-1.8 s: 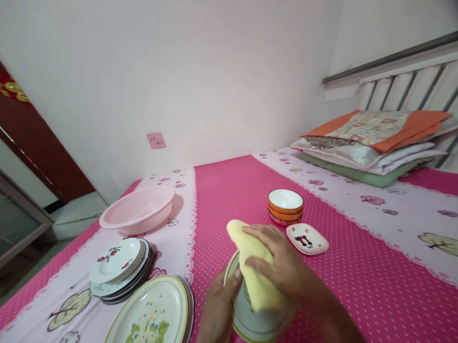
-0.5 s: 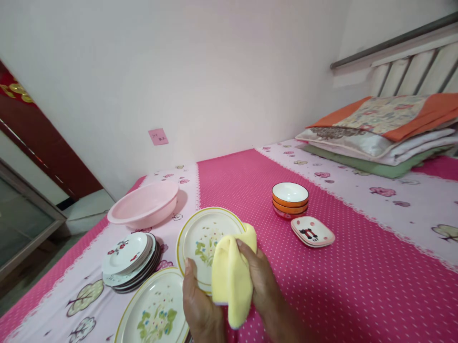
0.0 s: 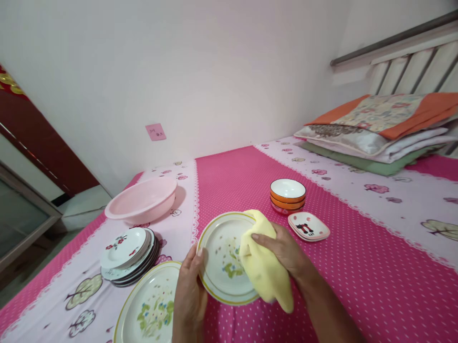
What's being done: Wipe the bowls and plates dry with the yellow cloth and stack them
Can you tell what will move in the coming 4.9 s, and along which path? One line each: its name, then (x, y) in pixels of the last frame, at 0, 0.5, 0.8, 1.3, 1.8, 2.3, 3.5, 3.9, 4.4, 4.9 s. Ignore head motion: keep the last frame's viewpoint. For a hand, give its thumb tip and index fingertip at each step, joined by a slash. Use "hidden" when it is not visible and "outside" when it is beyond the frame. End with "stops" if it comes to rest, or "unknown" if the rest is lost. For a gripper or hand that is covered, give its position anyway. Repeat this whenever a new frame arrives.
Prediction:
yellow cloth: (263, 259) (264, 258) (239, 259) (259, 258) (254, 243) (259, 233) (265, 240) (266, 261) (254, 254) (248, 263)
green-rimmed floral plate: (233, 258) (231, 266) (212, 246) (229, 254) (237, 247) (255, 254) (265, 278) (268, 288) (225, 251) (218, 247)
left hand: (206, 249)/(204, 244) (211, 248)/(211, 242) (189, 250)/(190, 242) (204, 248)/(206, 240) (216, 244)/(223, 232) (224, 243)/(239, 232) (252, 257)/(250, 244) (253, 264)/(255, 253) (209, 250)/(205, 242) (202, 250)/(199, 241)
right hand: (250, 234)/(247, 229) (250, 239)/(245, 227) (238, 233)/(234, 231) (248, 231)/(244, 232) (257, 221)/(260, 206) (253, 230)/(246, 213) (253, 232)/(246, 221) (248, 250)/(247, 234) (250, 226)/(246, 228) (243, 229)/(240, 232)

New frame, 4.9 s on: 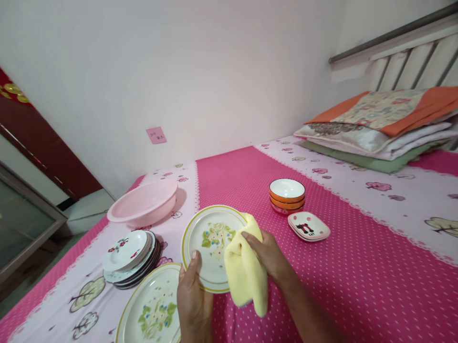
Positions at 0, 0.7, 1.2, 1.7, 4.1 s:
yellow cloth: (246, 264) (245, 255) (270, 264) (249, 258) (214, 268)
green-rimmed floral plate: (217, 248) (214, 243) (239, 279) (212, 253) (268, 218)
left hand: (201, 252)/(197, 242) (200, 249)/(196, 239) (221, 254)/(221, 249) (188, 251)/(187, 243) (252, 226)/(251, 226)
right hand: (241, 230)/(239, 232) (236, 247)/(230, 242) (266, 262)/(257, 259) (241, 249)/(231, 244) (216, 339)/(219, 287)

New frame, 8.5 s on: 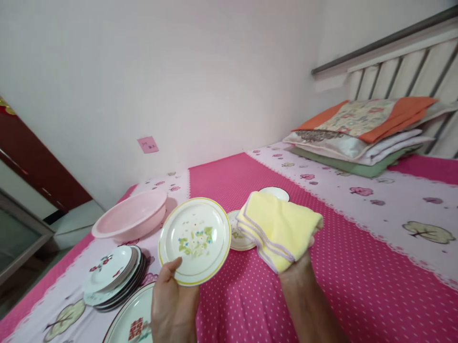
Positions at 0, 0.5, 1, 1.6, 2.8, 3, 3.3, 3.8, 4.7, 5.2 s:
yellow cloth: (278, 230) (221, 240) (210, 245) (239, 221) (245, 226) (233, 241) (212, 249) (238, 235) (254, 267) (240, 256)
green-rimmed floral plate: (195, 241) (214, 246) (203, 250) (227, 258) (224, 253) (206, 247) (214, 249) (218, 260) (230, 289) (214, 260)
left hand: (184, 255)/(178, 236) (198, 252)/(205, 237) (181, 249)/(199, 238) (205, 244)/(220, 230) (206, 247)/(216, 233) (193, 251)/(198, 239) (190, 253)/(201, 246) (203, 253)/(209, 241) (217, 264)/(224, 262) (191, 257)/(191, 246)
right hand: (301, 217)/(273, 209) (234, 238)/(233, 220) (209, 265)/(200, 244) (229, 235)/(223, 214) (236, 231)/(233, 221) (227, 239)/(223, 233) (206, 267)/(190, 258) (241, 240)/(229, 226) (237, 252)/(236, 241) (232, 238)/(232, 228)

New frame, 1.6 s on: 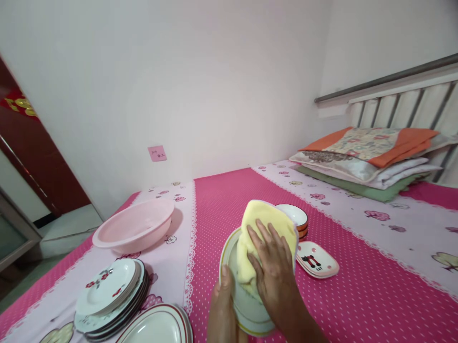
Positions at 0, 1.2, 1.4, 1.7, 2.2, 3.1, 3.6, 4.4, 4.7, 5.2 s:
yellow cloth: (265, 238) (272, 244) (257, 260) (237, 269) (262, 254) (286, 294) (269, 279) (271, 281) (264, 276) (233, 284)
green-rimmed floral plate: (252, 281) (249, 274) (227, 266) (235, 269) (241, 283) (261, 321) (232, 282) (235, 288) (225, 274) (214, 252)
left hand: (227, 262)/(240, 247) (228, 265)/(238, 250) (211, 269)/(219, 256) (207, 271)/(222, 264) (224, 273)/(229, 259) (245, 287)/(249, 285) (208, 277)/(207, 264) (209, 275)/(206, 259) (196, 268)/(196, 255) (192, 269)/(190, 256)
right hand: (252, 253)/(247, 229) (262, 249)/(257, 237) (250, 258)/(245, 250) (231, 291)/(214, 277) (264, 260)/(253, 242) (265, 274)/(260, 260) (260, 256)/(254, 245) (262, 264)/(257, 252) (258, 254)/(249, 244) (232, 269)/(228, 259)

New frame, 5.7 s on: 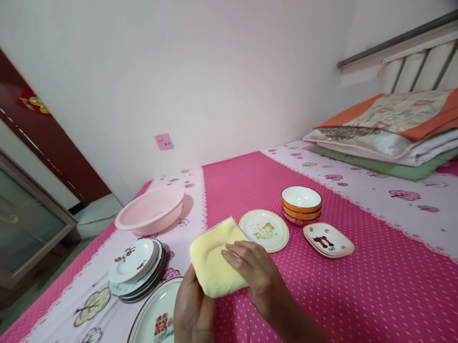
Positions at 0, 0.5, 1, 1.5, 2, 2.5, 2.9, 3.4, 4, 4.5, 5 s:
yellow cloth: (220, 257) (216, 260) (245, 242) (255, 242) (259, 250) (268, 239) (230, 248) (241, 251) (273, 250) (298, 222) (234, 256)
green-rimmed floral plate: (218, 262) (219, 243) (248, 252) (230, 239) (258, 256) (252, 248) (213, 241) (222, 240) (235, 238) (227, 248) (238, 252)
left hand: (210, 249)/(214, 231) (206, 239)/(212, 232) (237, 250)/(237, 236) (214, 247)/(215, 231) (245, 252)/(246, 237) (236, 244)/(239, 233) (197, 253)/(219, 240) (218, 244)/(216, 228) (216, 244)/(217, 235) (203, 247)/(208, 234) (209, 246)/(227, 241)
right hand: (243, 265)/(222, 253) (234, 279)/(217, 264) (263, 241)/(247, 228) (264, 242)/(254, 230) (253, 261)/(232, 242) (272, 232)/(268, 213) (230, 288)/(223, 242) (241, 266)/(237, 237) (256, 242)/(250, 229) (275, 228)/(284, 219) (234, 282)/(221, 260)

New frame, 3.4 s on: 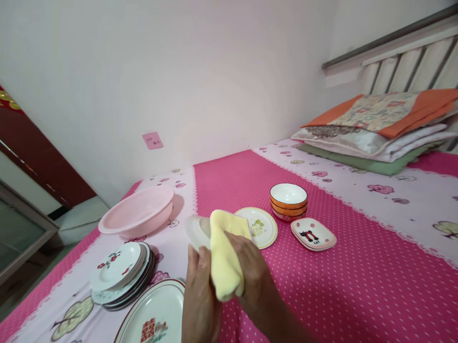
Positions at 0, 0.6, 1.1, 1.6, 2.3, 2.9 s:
yellow cloth: (228, 251) (259, 247) (283, 218) (221, 256) (240, 258) (251, 237)
green-rimmed floral plate: (209, 240) (222, 238) (215, 248) (225, 251) (216, 245) (255, 261)
left hand: (204, 245)/(203, 229) (204, 245)/(205, 235) (190, 249)/(196, 235) (197, 247)/(214, 241) (189, 248)/(200, 231) (228, 242)/(237, 230)
right hand: (228, 265)/(223, 237) (242, 241)/(238, 227) (260, 226)/(270, 216) (221, 282)/(207, 261) (241, 254)/(235, 251) (247, 244)/(235, 218)

